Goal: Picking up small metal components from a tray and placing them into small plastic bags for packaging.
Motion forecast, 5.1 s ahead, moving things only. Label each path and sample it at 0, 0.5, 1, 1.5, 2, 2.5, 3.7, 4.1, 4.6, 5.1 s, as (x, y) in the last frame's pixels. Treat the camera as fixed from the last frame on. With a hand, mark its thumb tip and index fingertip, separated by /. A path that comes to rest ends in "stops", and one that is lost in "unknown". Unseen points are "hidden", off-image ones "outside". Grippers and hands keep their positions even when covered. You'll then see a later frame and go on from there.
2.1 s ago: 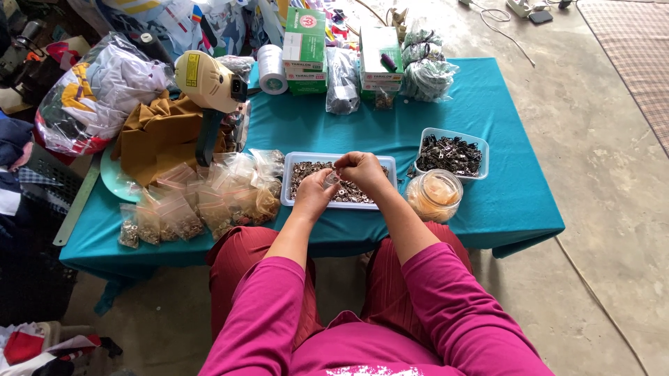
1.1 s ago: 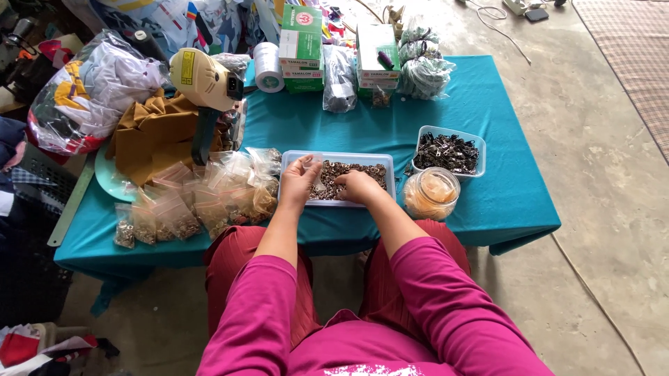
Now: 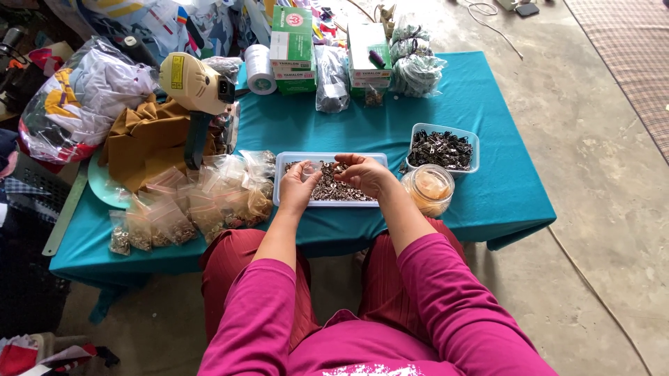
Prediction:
small clear plastic bag: (309, 170) (320, 176) stops
handful of small metal components: (352, 178) (346, 175) (330, 169) (328, 169) (327, 169) hidden hidden hidden hidden hidden
left hand: (322, 174)/(311, 163) (328, 184)/(319, 169) (328, 185)/(322, 172) stops
right hand: (343, 177)/(335, 157) (338, 171)/(335, 157) (332, 174)/(326, 159) (330, 174)/(323, 162) (331, 172)/(326, 162) (333, 173)/(327, 161) (331, 177)/(321, 164) (332, 175)/(321, 167) (329, 175)/(321, 164) (326, 174)/(320, 165)

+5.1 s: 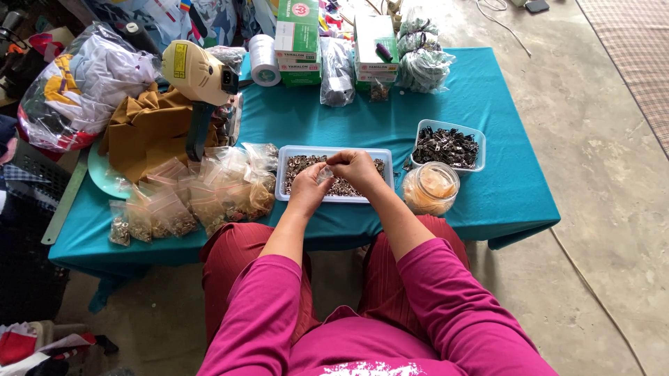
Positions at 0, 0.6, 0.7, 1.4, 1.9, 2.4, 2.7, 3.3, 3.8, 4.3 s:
small clear plastic bag: (325, 173) (326, 174) (326, 173) (323, 175) (322, 175) (325, 168) (326, 168) (338, 171) (339, 184) (339, 191)
handful of small metal components: hidden hidden hidden hidden hidden hidden hidden (340, 181) (343, 192) (337, 201)
left hand: (331, 180)/(330, 167) (331, 181)/(327, 167) (331, 181)/(327, 167) (331, 179)/(327, 169) (333, 177)/(327, 171) (332, 175)/(327, 161) (331, 173)/(326, 153) (345, 190)/(347, 176) (353, 194)/(354, 182) (342, 200)/(345, 198)
right hand: (331, 169)/(325, 159) (331, 147)/(320, 146) (336, 146)/(319, 143) (357, 146)/(311, 139) (347, 153)/(307, 146) (345, 172)/(327, 159) (332, 175)/(334, 173) (335, 152)/(340, 130) (336, 173)/(334, 169) (340, 182)/(343, 170)

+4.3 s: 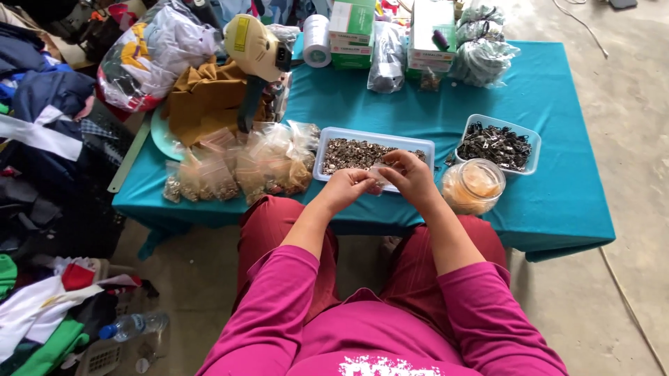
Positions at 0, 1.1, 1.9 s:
small clear plastic bag: (377, 178) (286, 171) (283, 162)
left hand: (379, 187)/(383, 186) (298, 179)/(303, 179) (291, 173)/(293, 163)
right hand: (379, 169)/(384, 157) (404, 208)/(402, 197) (424, 196)/(426, 185)

